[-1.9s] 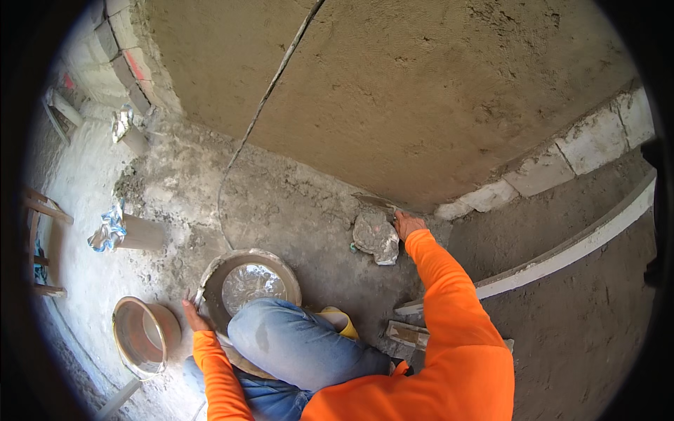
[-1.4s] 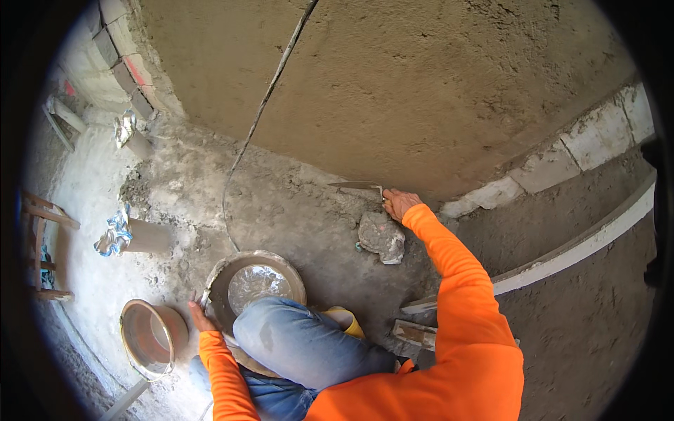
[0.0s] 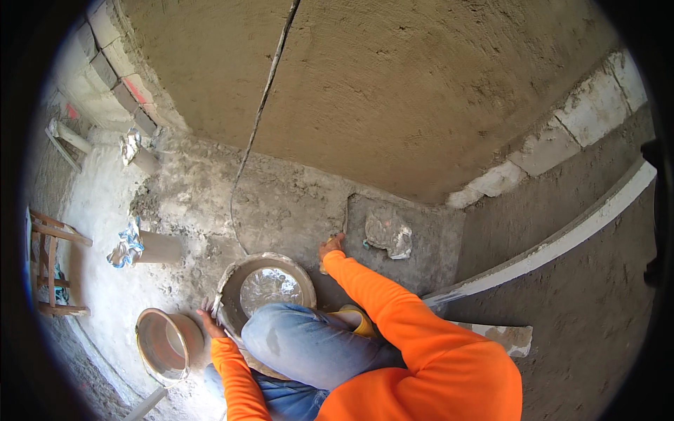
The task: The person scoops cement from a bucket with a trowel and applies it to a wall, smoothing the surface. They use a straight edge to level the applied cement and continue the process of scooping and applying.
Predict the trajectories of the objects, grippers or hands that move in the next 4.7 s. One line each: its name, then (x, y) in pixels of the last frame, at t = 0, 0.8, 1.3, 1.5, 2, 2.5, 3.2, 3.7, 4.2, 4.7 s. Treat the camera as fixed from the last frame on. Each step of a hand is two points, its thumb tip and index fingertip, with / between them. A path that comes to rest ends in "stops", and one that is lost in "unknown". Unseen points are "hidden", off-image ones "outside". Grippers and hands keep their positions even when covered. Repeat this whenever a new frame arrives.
pointed trowel with yellow handle: (345, 221) (357, 177) (347, 182) (337, 175) (325, 171) (309, 170) (335, 226) (324, 230) (351, 222) (323, 216)
left hand: (195, 310)/(205, 298) (199, 312)/(209, 299) (201, 311)/(210, 300) (200, 311)/(210, 300) (201, 312)/(210, 300) (201, 310)/(210, 300) (201, 308)/(211, 300) (204, 308)/(221, 303) (210, 303)/(223, 300) (208, 302)/(225, 302)
right hand: (321, 243)/(342, 233) (374, 199)/(380, 189) (370, 202)/(369, 191) (354, 197)/(352, 184) (343, 191)/(341, 179) (329, 188)/(326, 180) (339, 231)/(348, 232) (330, 244)/(339, 236) (337, 255)/(351, 244) (316, 248)/(330, 231)

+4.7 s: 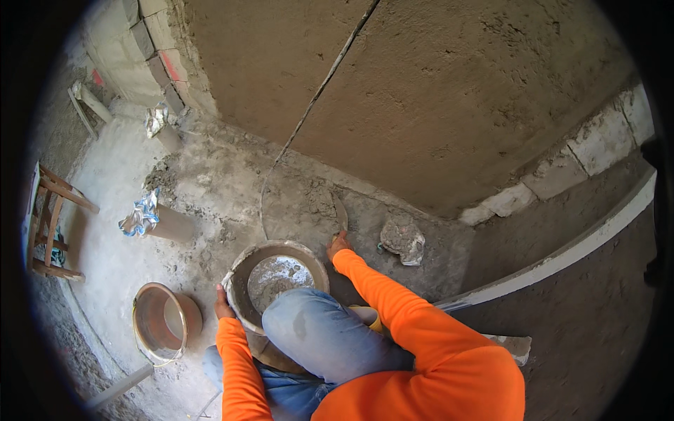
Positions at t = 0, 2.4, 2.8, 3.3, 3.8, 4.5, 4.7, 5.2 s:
pointed trowel with yellow handle: (341, 216) (320, 190) (302, 248) (314, 263) (277, 262) (230, 259) (220, 257) (227, 253)
gray cement-coated mortar bucket: (277, 284) (274, 289) (263, 300) (229, 332) (163, 386) (171, 318) (161, 320) (161, 320)
brown water bucket with yellow handle: (167, 321) (167, 321) (167, 321) (167, 321) (167, 321) (167, 321) (175, 308) (161, 320)
left hand: (216, 285)/(232, 287) (222, 284)/(235, 290) (226, 284)/(234, 295) (230, 285)/(245, 292) (223, 266)/(225, 271) (166, 317)/(152, 328) (183, 335)/(188, 349) (176, 350)/(171, 355)
right hand: (331, 246)/(346, 232) (332, 199)/(341, 194) (319, 253)/(324, 239) (320, 263)/(322, 248) (276, 254)/(292, 245) (220, 257)/(224, 248) (196, 265)/(198, 257) (174, 327)/(176, 323)

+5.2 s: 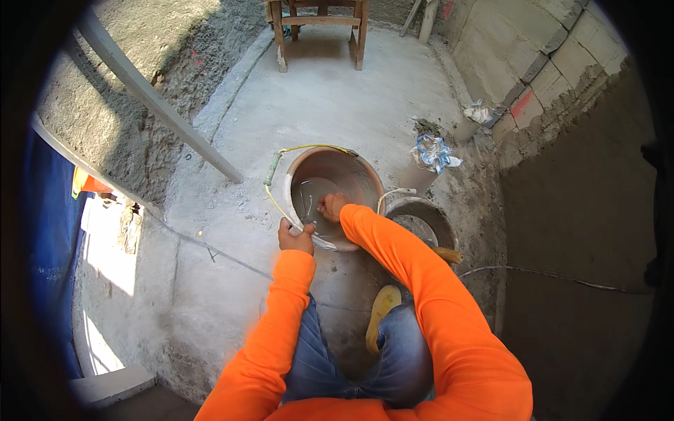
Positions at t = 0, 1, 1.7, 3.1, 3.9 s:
pointed trowel with yellow handle: (442, 254) (442, 254) (442, 254) (406, 232) (411, 259)
brown water bucket with yellow handle: (333, 198) (328, 209) (317, 208) (282, 196) (282, 196)
left hand: (309, 226)/(296, 219) (306, 237)/(290, 227) (298, 235)/(287, 229) (383, 244)/(370, 235) (382, 247)/(373, 235)
right hand: (322, 209)/(324, 209) (352, 211)/(348, 212) (382, 213)/(386, 222) (420, 239)/(425, 244) (432, 261)/(436, 258)

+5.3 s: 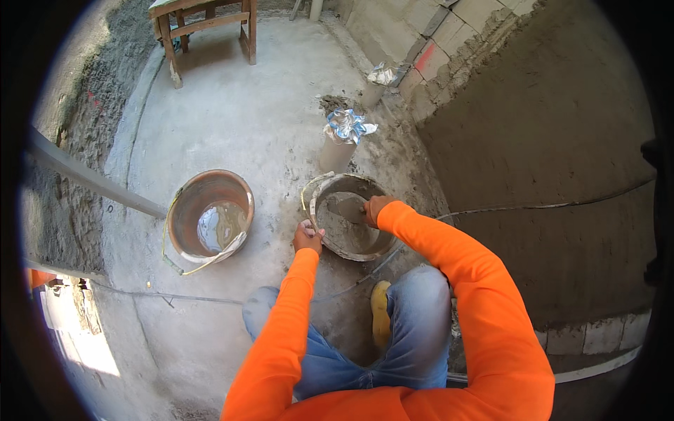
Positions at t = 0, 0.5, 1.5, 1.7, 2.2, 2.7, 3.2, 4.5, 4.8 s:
pointed trowel with yellow handle: (351, 209) (366, 201) (369, 219) (376, 212) (405, 206) (444, 210) (452, 187) (431, 178) (422, 140)
gray cement-coated mortar bucket: (353, 216) (358, 215) (359, 216) (360, 215) (409, 195) (471, 154) (426, 161) (411, 143) (386, 127)
left hand: (320, 231)/(310, 224) (317, 233)/(307, 226) (314, 232)/(303, 225) (313, 228)/(300, 222) (349, 187)/(357, 196) (419, 141)/(421, 152) (381, 134)/(376, 139) (387, 124)/(375, 126) (353, 108)/(342, 112)
right hand: (366, 225)/(369, 220) (384, 211)/(387, 207) (381, 222)/(383, 216) (388, 218)/(391, 215) (420, 226)/(419, 226) (449, 238)/(447, 240) (454, 214)/(454, 217) (435, 199)/(436, 208) (428, 164)/(429, 169)

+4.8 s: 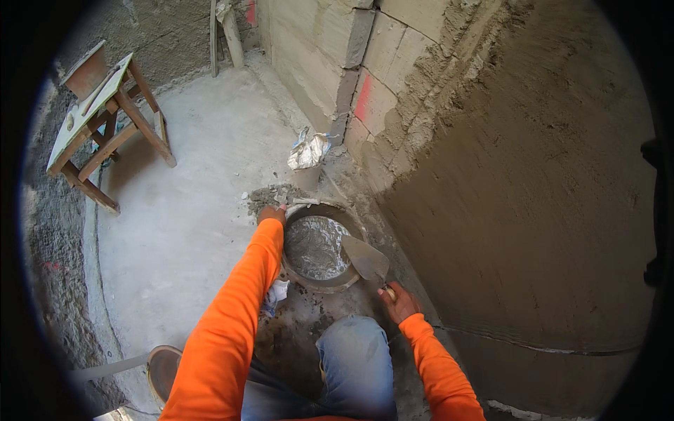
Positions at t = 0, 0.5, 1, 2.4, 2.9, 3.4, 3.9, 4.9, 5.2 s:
pointed trowel with yellow handle: (369, 262) (323, 223) (309, 253) (301, 235) (389, 181) (318, 248) (322, 213) (309, 232) (357, 197)
gray cement-coated mortar bucket: (320, 245) (300, 246) (317, 240) (302, 244) (300, 243) (315, 240) (299, 243) stops
left hand: (284, 207)/(275, 212) (248, 231)/(251, 238) (279, 226)/(277, 227) (255, 224)/(260, 225) (254, 224)/(259, 225) (280, 216)/(281, 218) (252, 219)/(257, 222) stops
right hand: (381, 292)/(389, 287) (340, 236)/(347, 233) (326, 263)/(334, 263) (316, 255)/(328, 249) (394, 199)/(401, 207) (333, 269)/(343, 267) (344, 224)/(352, 230) (330, 254)/(344, 248) (378, 209)/(386, 220)

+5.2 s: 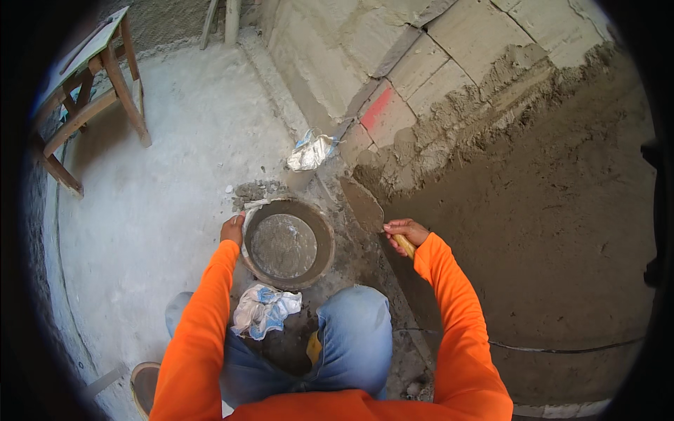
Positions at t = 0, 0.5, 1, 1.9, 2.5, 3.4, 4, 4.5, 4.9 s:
pointed trowel with yellow handle: (366, 209) (314, 255) (322, 229) (308, 252) (361, 190) (315, 249) (367, 172) (308, 247) (343, 192)
gray cement-coated mortar bucket: (288, 243) (312, 247) (287, 243) (315, 247) (287, 243) (303, 244) (289, 242) (303, 243) (290, 242)
left hand: (242, 213)/(243, 217) (280, 217)/(273, 213) (244, 213)/(240, 216) (284, 220)/(279, 222) (246, 211)/(240, 217) (277, 214)/(266, 215) (250, 212)/(235, 215) (276, 213)/(262, 212) (252, 213)/(237, 215)
right hand: (386, 224)/(393, 234) (333, 269)/(342, 263) (350, 254)/(359, 249) (320, 274)/(329, 268) (379, 207)/(384, 219) (333, 271)/(345, 266) (376, 192)/(384, 198) (329, 267)/(342, 264) (357, 202)/(365, 211)

